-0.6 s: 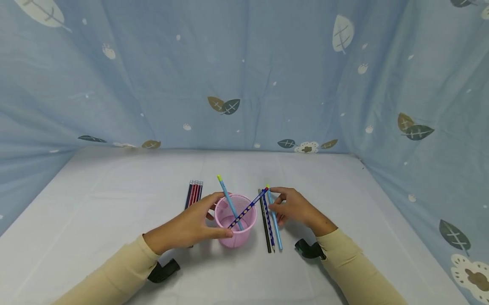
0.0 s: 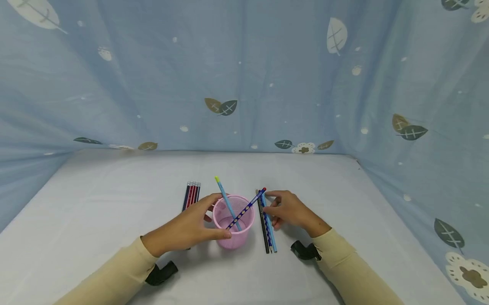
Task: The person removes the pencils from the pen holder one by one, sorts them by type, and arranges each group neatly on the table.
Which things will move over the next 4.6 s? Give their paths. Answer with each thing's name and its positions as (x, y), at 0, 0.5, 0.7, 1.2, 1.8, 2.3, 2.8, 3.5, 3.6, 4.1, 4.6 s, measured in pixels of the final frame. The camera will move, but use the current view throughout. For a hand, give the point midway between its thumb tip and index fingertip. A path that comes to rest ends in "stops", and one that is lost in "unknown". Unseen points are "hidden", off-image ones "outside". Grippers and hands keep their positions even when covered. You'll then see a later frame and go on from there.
dark blue patterned pencil: (246, 209) (246, 209) (246, 209) (248, 211) (254, 207) (260, 200) (263, 193) (283, 179) (283, 181) (280, 184) (280, 197)
right hand: (262, 204) (254, 206) (249, 210) (245, 212) (254, 206) (260, 193) (265, 192) (281, 173) (284, 170) (278, 171) (270, 184)

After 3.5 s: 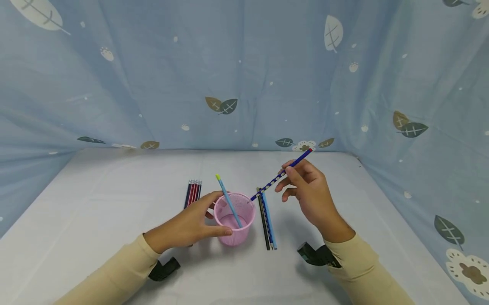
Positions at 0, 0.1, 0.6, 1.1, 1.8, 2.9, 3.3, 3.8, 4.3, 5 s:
dark blue patterned pencil: (280, 175) (280, 177) (278, 181) (278, 194) (276, 207) (277, 215) (282, 221) stops
right hand: (281, 170) (284, 168) (278, 169) (270, 182) (268, 199) (265, 203) (262, 200) (254, 190) (234, 192) (227, 206)

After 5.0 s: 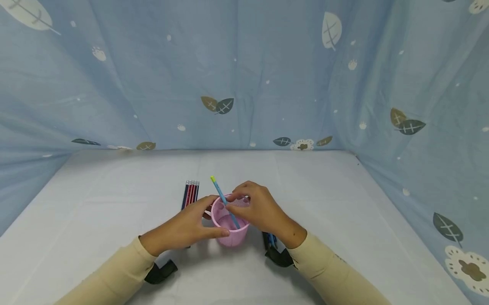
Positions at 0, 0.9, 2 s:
light blue pencil with yellow-green eraser: (225, 202) (227, 203) (274, 183)
right hand: (224, 207) (224, 212) (270, 172)

